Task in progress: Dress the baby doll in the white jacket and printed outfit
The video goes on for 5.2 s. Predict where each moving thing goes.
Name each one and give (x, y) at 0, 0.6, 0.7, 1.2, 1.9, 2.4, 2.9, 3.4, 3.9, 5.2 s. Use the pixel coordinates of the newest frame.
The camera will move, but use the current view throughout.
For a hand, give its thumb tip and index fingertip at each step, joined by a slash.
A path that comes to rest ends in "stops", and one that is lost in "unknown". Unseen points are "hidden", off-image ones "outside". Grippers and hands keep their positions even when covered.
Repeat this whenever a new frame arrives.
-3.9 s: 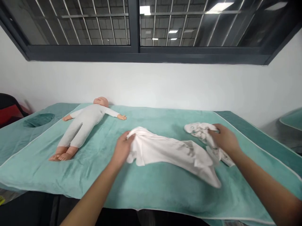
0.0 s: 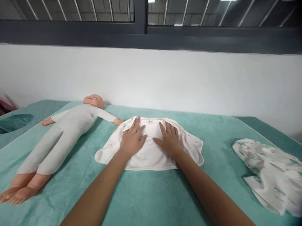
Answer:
left hand: (145, 135)/(145, 127) (146, 136)/(146, 126) (146, 136)/(147, 126) (142, 133)/(142, 128) (145, 135)/(143, 126) (144, 139)/(144, 130) (132, 168)/(137, 161) (110, 153)/(114, 151) (117, 143)/(116, 145) (109, 132)/(111, 129)
right hand: (155, 138)/(161, 124) (153, 138)/(160, 123) (152, 137)/(160, 123) (155, 131)/(159, 122) (158, 130)/(163, 122) (154, 137)/(154, 128) (170, 169)/(167, 159) (171, 169)/(173, 170) (167, 168)/(165, 165) (172, 162)/(168, 157)

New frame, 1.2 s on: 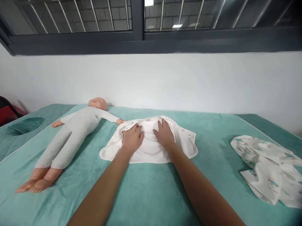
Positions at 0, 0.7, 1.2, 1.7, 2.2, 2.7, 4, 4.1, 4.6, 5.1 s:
left hand: (143, 132)/(143, 127) (146, 133)/(144, 126) (145, 137)/(145, 129) (134, 163)/(139, 157) (114, 149)/(117, 148) (120, 141)/(119, 143) (112, 131)/(114, 128) (115, 135)/(117, 132) (128, 138)/(132, 133) (125, 130)/(126, 125)
right hand: (155, 130)/(159, 122) (158, 129)/(163, 121) (154, 135)/(154, 127) (169, 164)/(166, 155) (170, 164)/(171, 165) (166, 163)/(164, 160) (170, 158)/(167, 153) (180, 150)/(179, 145) (185, 143)/(189, 140) (191, 137)/(195, 137)

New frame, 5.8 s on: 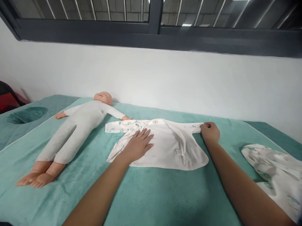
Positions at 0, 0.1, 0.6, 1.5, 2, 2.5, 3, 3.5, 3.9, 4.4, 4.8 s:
left hand: (152, 145)/(154, 136) (152, 145)/(153, 136) (150, 144)/(152, 137) (149, 144)/(151, 138) (149, 144)/(151, 138) (149, 144)/(151, 138) (149, 144)/(151, 138) (149, 143)/(152, 137) (143, 136)/(144, 130) (147, 138)/(149, 139) (145, 138)/(146, 135)
right hand: (203, 126)/(203, 124) (205, 127)/(205, 124) (202, 132)/(205, 131) (204, 131)/(204, 127) (195, 130)/(191, 126) (188, 132)/(189, 127) (194, 132)/(191, 128) (167, 133)/(165, 127) (156, 130)/(161, 123) (148, 133)/(151, 124) (148, 130)/(149, 124)

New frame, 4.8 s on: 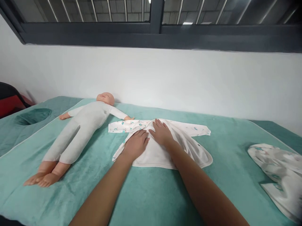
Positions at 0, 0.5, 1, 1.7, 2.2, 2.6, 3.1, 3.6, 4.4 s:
baby doll: (87, 119) (87, 119) (87, 119) (87, 119) (88, 112) (88, 105) (170, 132) (175, 143) (175, 148)
white baby jacket: (157, 144) (157, 144) (157, 144) (157, 144) (157, 144) (157, 144) (157, 144) (157, 144) (150, 146)
left hand: (148, 138)/(150, 135) (148, 138)/(149, 140) (150, 147)/(148, 149) (83, 127)/(81, 124) unknown
right hand: (151, 130)/(152, 123) (146, 131)/(147, 123) (145, 134)/(147, 126) (125, 137)/(121, 140) unknown

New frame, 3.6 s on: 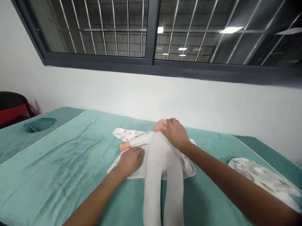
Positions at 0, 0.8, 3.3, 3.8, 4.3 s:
baby doll: (162, 154) (160, 157) (149, 149) (151, 149) (149, 151)
white baby jacket: (144, 157) (141, 156) (158, 160) (161, 159) (161, 160)
left hand: (146, 155)/(147, 158) (129, 136)/(131, 137) (131, 140)/(129, 145) (147, 141)/(149, 137) (168, 141)/(171, 131)
right hand: (161, 129)/(165, 123) (137, 135)/(140, 134) (159, 140)/(157, 139) (160, 141)/(156, 140) (158, 144)/(154, 140)

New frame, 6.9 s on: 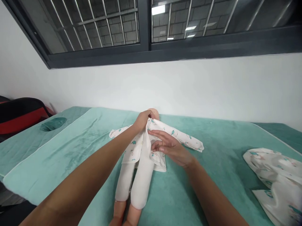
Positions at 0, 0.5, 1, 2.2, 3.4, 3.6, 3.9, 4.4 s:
white baby jacket: (150, 141) (145, 144) (139, 141) hidden hidden hidden hidden hidden
printed baby pants: (277, 180) (277, 180) (277, 180) hidden outside (49, 224) (81, 217) (88, 225)
left hand: (154, 118)/(155, 120) (132, 132)/(133, 136) (132, 133)/(133, 134) (130, 145)/(132, 139) (69, 152)/(88, 148) (57, 127)/(73, 134) (94, 170)/(115, 142) (113, 189)/(138, 149)
right hand: (161, 148)/(153, 131) (167, 137)/(169, 146) (169, 137)/(172, 140) unknown

